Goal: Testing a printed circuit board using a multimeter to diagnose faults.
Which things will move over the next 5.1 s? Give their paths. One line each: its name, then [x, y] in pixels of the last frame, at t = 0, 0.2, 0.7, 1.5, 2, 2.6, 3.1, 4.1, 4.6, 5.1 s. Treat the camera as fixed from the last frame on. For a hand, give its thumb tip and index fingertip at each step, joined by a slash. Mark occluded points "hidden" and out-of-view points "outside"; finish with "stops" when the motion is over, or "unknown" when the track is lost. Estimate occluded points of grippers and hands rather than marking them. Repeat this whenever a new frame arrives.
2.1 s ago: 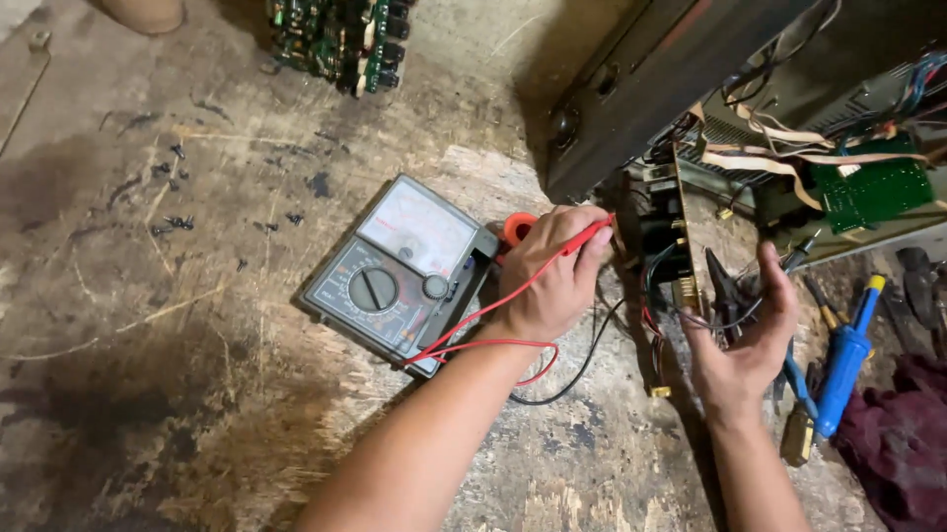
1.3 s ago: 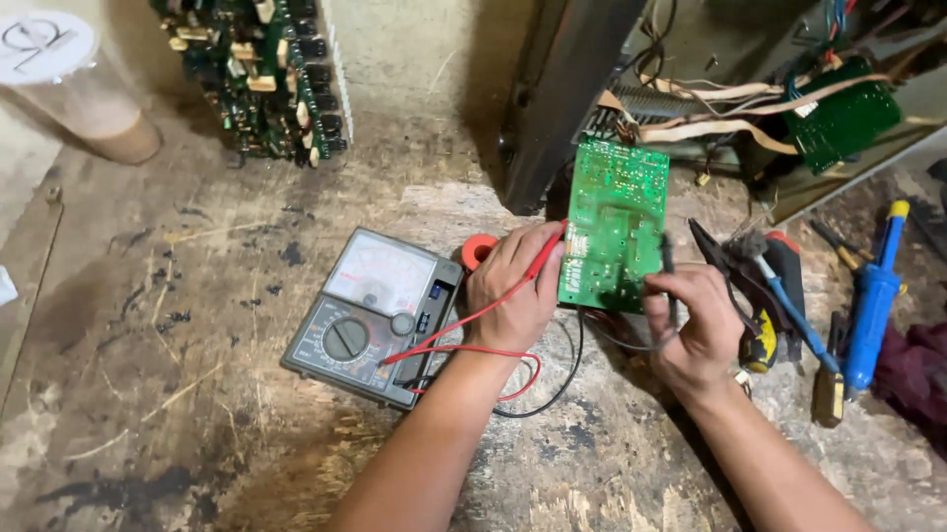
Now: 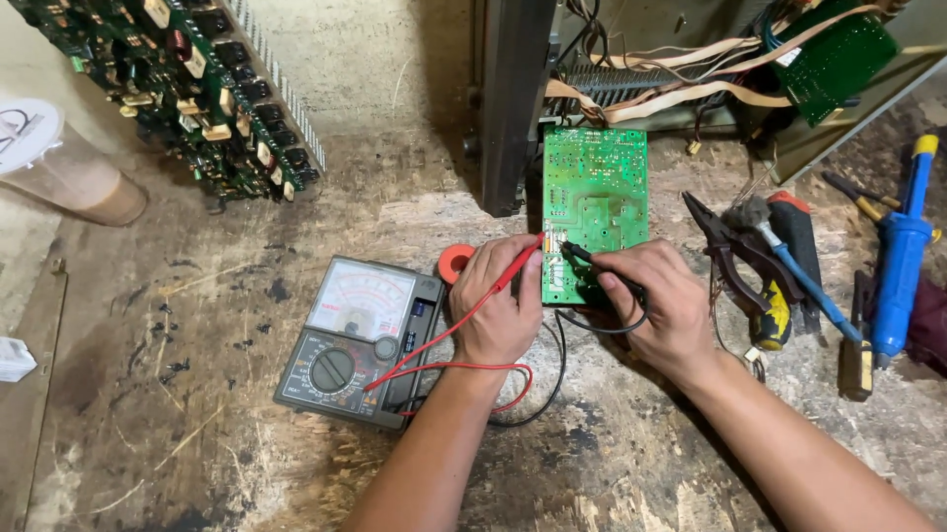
black multimeter probe: [595, 263] [593, 264] [589, 270] [580, 277] [588, 269] [590, 238] [599, 236] [602, 234] [601, 236] [598, 243]
right hand: [603, 274]/[594, 261] [600, 276]/[590, 261] [598, 280]/[589, 269] [584, 292]/[577, 279] [603, 271]/[593, 258] [587, 242]/[585, 238] [600, 229]/[590, 231] [605, 228]/[599, 231] [602, 231]/[597, 233] [594, 239]/[594, 239]

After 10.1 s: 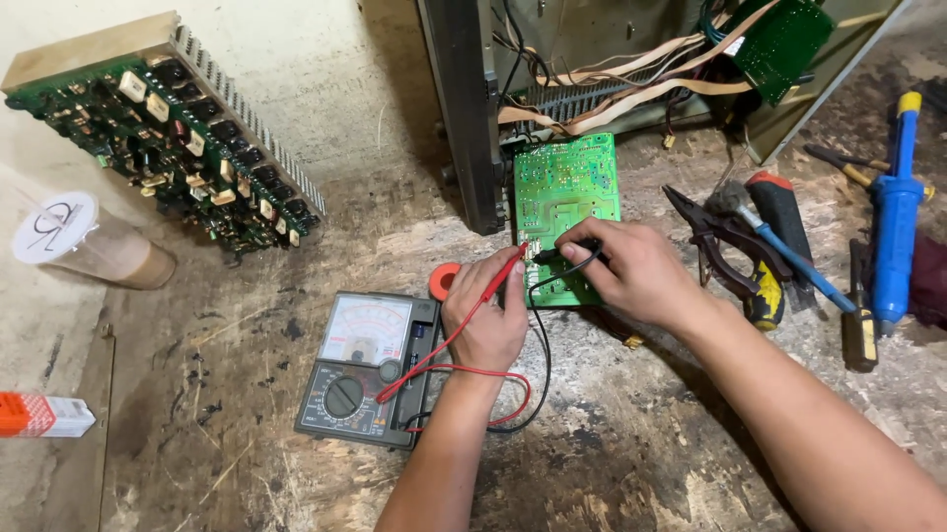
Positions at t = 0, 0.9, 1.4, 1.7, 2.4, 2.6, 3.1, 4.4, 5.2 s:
red multimeter probe: [503, 273] [511, 289] [567, 362] [579, 372] [569, 386] [569, 386] [569, 390] [579, 403] [591, 391]
black multimeter probe: [565, 251] [664, 261] [621, 370] [621, 387] [676, 361] [677, 364] [673, 365] [662, 376] [659, 376]
left hand: [519, 264]/[520, 250] [531, 275]/[533, 260] [591, 362]/[594, 344] [599, 375]/[607, 363] [594, 380]/[601, 370] [594, 382]/[599, 373] [594, 382]/[601, 372] [602, 395]/[600, 390] [612, 395]/[610, 382]
right hand: [562, 252]/[561, 245] [653, 287]/[638, 265] [638, 412]/[627, 398] [681, 442]/[627, 407] [679, 362]/[659, 356] [674, 365]/[654, 356] [672, 366]/[653, 360] [659, 385]/[644, 378] [645, 392]/[635, 372]

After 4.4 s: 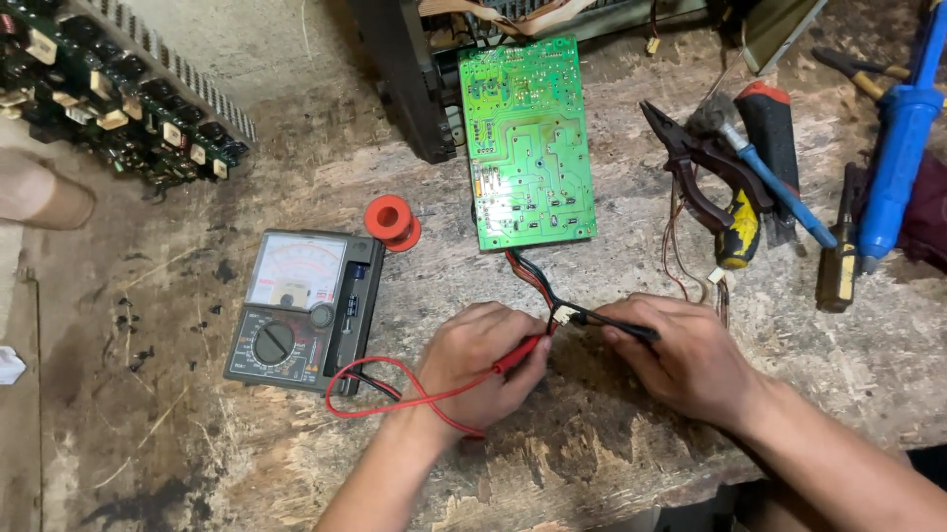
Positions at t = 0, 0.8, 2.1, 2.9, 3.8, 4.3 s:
red multimeter probe: [518, 353] [534, 340] [540, 337] [541, 325] stops
black multimeter probe: [614, 324] [609, 324] [611, 325] [613, 322] [614, 326] [610, 362]
left hand: [544, 345]/[542, 340] [554, 344]/[555, 330] [561, 333]/[553, 324] [559, 329]/[544, 325] [562, 327]/[551, 324] [561, 330]/[555, 327]
right hand: [610, 333]/[595, 325] [593, 341]/[585, 319] [597, 329]/[592, 324] [600, 338]/[595, 314] [596, 328]/[588, 321] [587, 367]/[592, 359]

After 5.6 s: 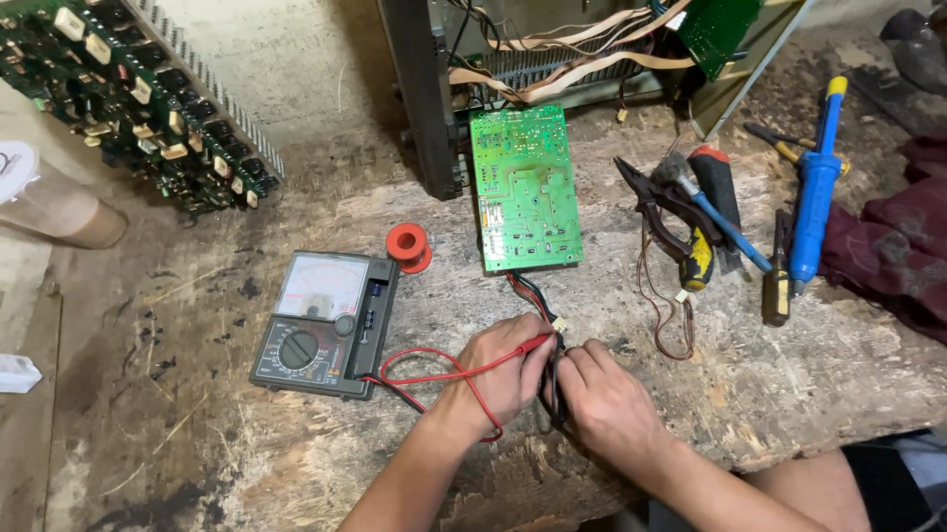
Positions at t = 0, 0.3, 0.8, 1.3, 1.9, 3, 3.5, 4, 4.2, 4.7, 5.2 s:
red multimeter probe: [533, 344] [534, 345] [537, 342] [529, 333] [530, 329] [535, 324] [529, 320] [511, 338] [563, 425] hidden hidden
black multimeter probe: [558, 377] [564, 379] [567, 376] [603, 346] [602, 338] [568, 371] [582, 357] [597, 346] [604, 376] stops
blue-handled brush: [713, 214] [713, 214] [713, 214] [713, 214] [713, 214] [713, 214] [713, 214] [713, 214] [713, 214] [730, 198] [702, 203]
left hand: [549, 343]/[547, 342] [546, 342]/[547, 344] [548, 341]/[545, 341] [548, 337]/[545, 334] [548, 335]/[546, 327] [552, 331]/[550, 328] [548, 327]/[545, 326] [540, 335]/[536, 328] [586, 423]/[589, 411] [525, 295]/[514, 255] [494, 248]/[469, 206]
right hand: [547, 385]/[558, 364] [554, 371]/[555, 364] [556, 364]/[568, 380] [593, 344]/[586, 340] [591, 340]/[588, 339] [558, 363]/[559, 360] [559, 355]/[566, 339] [582, 364]/[584, 333] [667, 350]/[642, 327] [697, 247]/[714, 227] [709, 238]/[723, 207]

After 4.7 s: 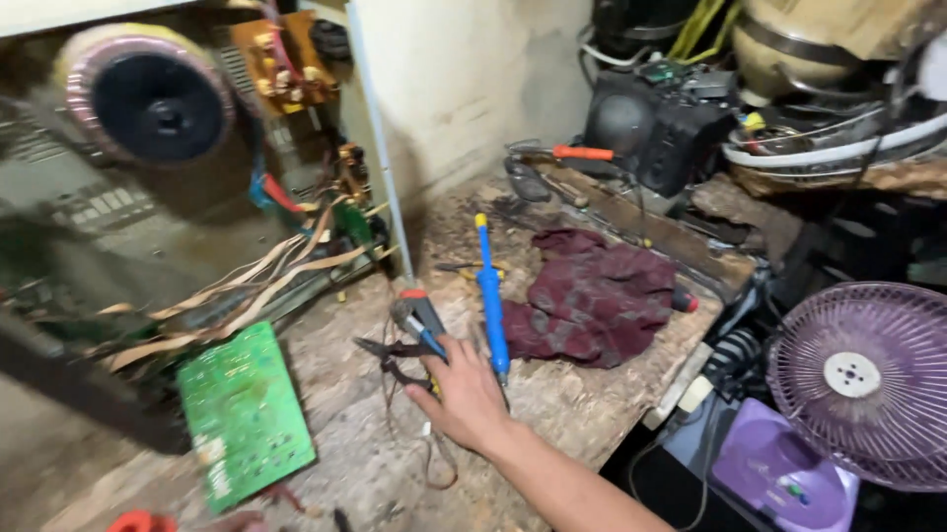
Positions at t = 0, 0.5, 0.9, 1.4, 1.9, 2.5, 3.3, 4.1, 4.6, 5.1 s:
green circuit board with connector lead: [244, 414] [233, 412] [243, 414] [247, 405] [259, 404] [259, 412] [258, 413] [259, 412] [267, 408] [267, 408]
blue-handled brush: [425, 334] [424, 338] [433, 310] [312, 427] [434, 328] [449, 311] [449, 311] [449, 311] [449, 311] hidden
long-nose pliers with black and yellow handles: [402, 362] [402, 362] [402, 362] [402, 362] [402, 362] [402, 362] [452, 312] [462, 305] [459, 304] [454, 308]
left hand: [290, 504]/[261, 472] [235, 478]/[194, 451] [243, 474]/[211, 454] [248, 477]/[214, 451] [254, 470]/[222, 449] [255, 463]/[227, 437] [242, 472]/[209, 458] [227, 490]/[195, 466] [211, 515]/[174, 496] outside
right hand: [409, 387]/[423, 361] [433, 366]/[432, 338] [429, 322]/[421, 320] [279, 443]/[297, 460] [385, 370]/[398, 321] [359, 424]/[349, 387] [482, 341]/[476, 310] [468, 328]/[481, 301] [465, 324]/[477, 300] [464, 325]/[470, 310]

